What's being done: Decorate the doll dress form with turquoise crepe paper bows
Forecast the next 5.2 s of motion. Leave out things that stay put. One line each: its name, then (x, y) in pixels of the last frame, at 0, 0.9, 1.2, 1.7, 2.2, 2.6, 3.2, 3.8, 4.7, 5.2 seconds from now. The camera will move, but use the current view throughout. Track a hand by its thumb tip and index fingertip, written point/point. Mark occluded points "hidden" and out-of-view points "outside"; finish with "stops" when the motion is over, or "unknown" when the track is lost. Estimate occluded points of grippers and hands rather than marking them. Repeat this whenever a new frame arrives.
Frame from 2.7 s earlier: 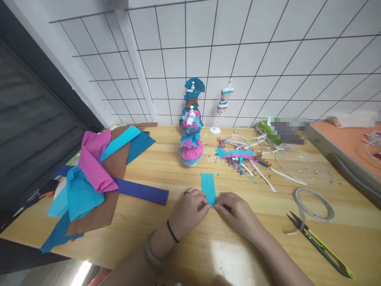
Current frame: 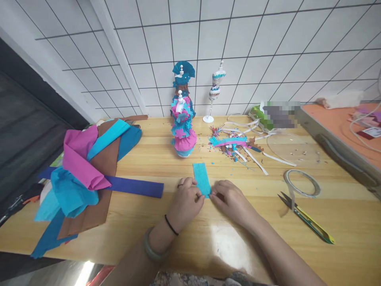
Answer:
small turquoise crepe paper strip: (202, 179) (202, 180) (203, 177) (204, 180) (204, 182) (203, 180) (201, 178) (206, 197) stops
left hand: (202, 196)/(201, 201) (203, 197)/(200, 199) (202, 196)/(200, 197) (201, 196)/(200, 197) (194, 193)/(199, 192) (191, 188)/(200, 187) (204, 194)/(207, 197) (204, 191)/(204, 192) (204, 189)/(202, 188) (201, 190)/(201, 190)
right hand: (212, 194)/(214, 200) (216, 193)/(215, 194) (216, 205)/(203, 188) (219, 215)/(206, 198) (215, 216)/(204, 205) (207, 203)/(207, 207) (212, 192)/(211, 192) (209, 189)/(208, 188) (212, 188)/(211, 190) (214, 190)/(211, 191)

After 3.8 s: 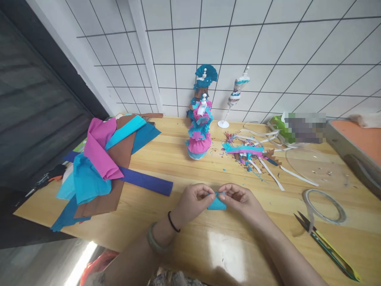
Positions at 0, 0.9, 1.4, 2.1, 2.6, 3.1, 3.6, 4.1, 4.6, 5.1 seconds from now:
small turquoise crepe paper strip: (217, 203) (217, 200) (217, 200) (216, 194) stops
left hand: (215, 196)/(214, 197) (215, 194)/(213, 193) (212, 195)/(212, 195) (213, 197)/(210, 191) (212, 195)/(212, 187) (209, 192)/(211, 189) (215, 196)/(215, 193) (213, 194)/(212, 192) (214, 197)/(214, 195) (215, 199)/(215, 199)

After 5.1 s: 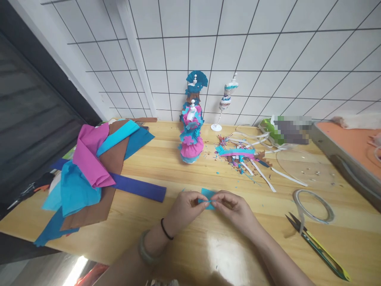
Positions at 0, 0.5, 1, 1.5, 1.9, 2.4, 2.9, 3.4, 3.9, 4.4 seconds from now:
small turquoise crepe paper strip: (209, 199) (211, 205) (211, 203) (210, 204) stops
left hand: (208, 203)/(209, 204) (208, 203)/(208, 202) (206, 198)/(203, 197) (204, 199)/(204, 198) (206, 196)/(202, 198) (208, 200)/(206, 197) (206, 204)/(209, 195) (209, 204)/(210, 201) (208, 203)/(207, 205) (206, 201)/(207, 193)

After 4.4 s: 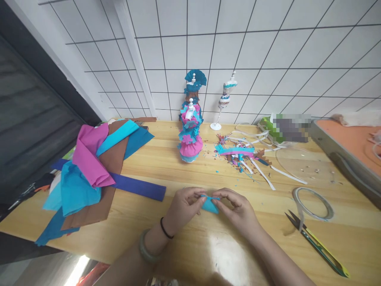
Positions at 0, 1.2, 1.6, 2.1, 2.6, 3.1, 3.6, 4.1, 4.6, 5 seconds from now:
small turquoise crepe paper strip: (210, 205) (210, 204) (209, 204) (209, 204) (209, 206) (209, 207) (209, 215) stops
left hand: (206, 200)/(206, 192) (207, 202)/(208, 198) (206, 199)/(207, 198) (206, 200)/(206, 197) (205, 200)/(206, 200) (207, 202)/(207, 202) (205, 198)/(204, 197) (205, 198)/(204, 198) (203, 197)/(204, 198) (205, 200)/(203, 194)

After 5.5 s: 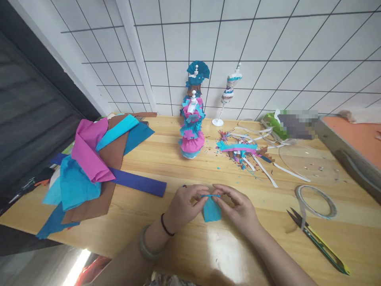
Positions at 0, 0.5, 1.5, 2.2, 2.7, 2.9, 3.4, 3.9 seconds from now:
left hand: (207, 198)/(208, 191) (205, 195)/(205, 189) (206, 194)/(207, 193) (208, 199)/(209, 200) (208, 199)/(210, 196) (207, 197)/(209, 195) (205, 196)/(208, 196) (204, 198)/(210, 198)
right hand: (216, 198)/(213, 187) (219, 196)/(216, 198) (216, 196)/(212, 196) (214, 199)/(210, 195) (215, 198)/(211, 197) stops

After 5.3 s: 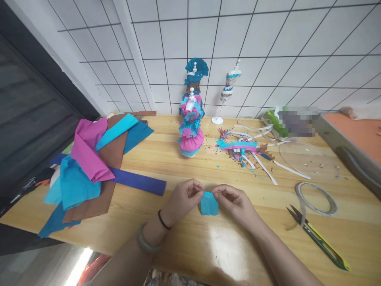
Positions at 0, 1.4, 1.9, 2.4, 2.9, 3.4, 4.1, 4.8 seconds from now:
right hand: (215, 194)/(211, 196) (213, 196)/(211, 190) (214, 197)/(211, 190) (216, 196)/(214, 196) (214, 198)/(210, 193) (215, 197)/(212, 190) (215, 194)/(213, 184) (213, 195)/(212, 183)

